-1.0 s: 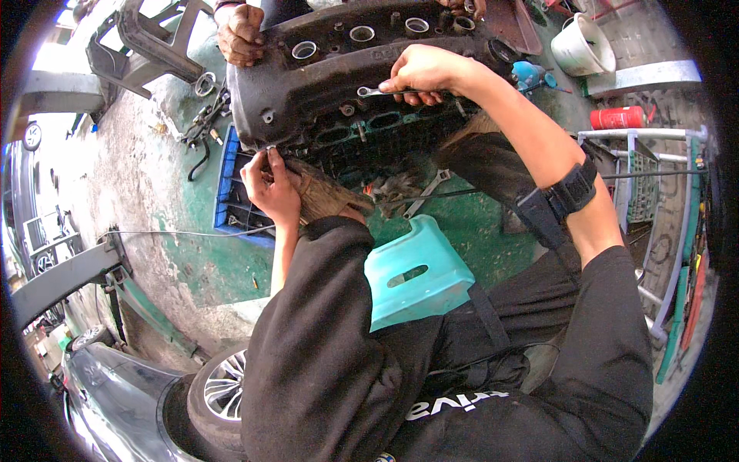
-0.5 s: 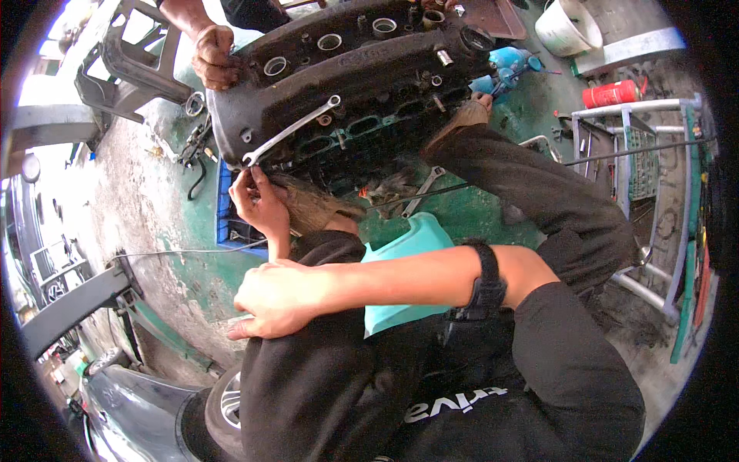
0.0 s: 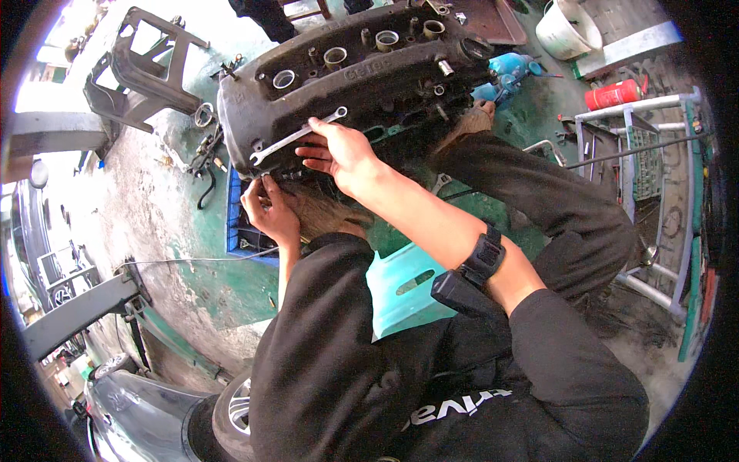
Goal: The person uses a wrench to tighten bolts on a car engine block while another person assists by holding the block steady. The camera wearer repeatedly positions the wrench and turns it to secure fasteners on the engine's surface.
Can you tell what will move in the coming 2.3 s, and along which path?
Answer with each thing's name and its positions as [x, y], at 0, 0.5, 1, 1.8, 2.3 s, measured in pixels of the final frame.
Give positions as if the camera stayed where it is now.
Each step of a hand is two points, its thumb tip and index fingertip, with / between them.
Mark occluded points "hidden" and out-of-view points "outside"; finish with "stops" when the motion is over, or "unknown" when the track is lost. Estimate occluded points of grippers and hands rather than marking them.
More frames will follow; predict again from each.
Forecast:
silver combination wrench: [299, 134] [376, 137] [387, 106] [300, 136] [295, 149]
right hand: [313, 118]/[305, 129] [356, 124]/[352, 134] [366, 110]/[372, 102] [276, 185]/[287, 199] [305, 129]/[297, 141]

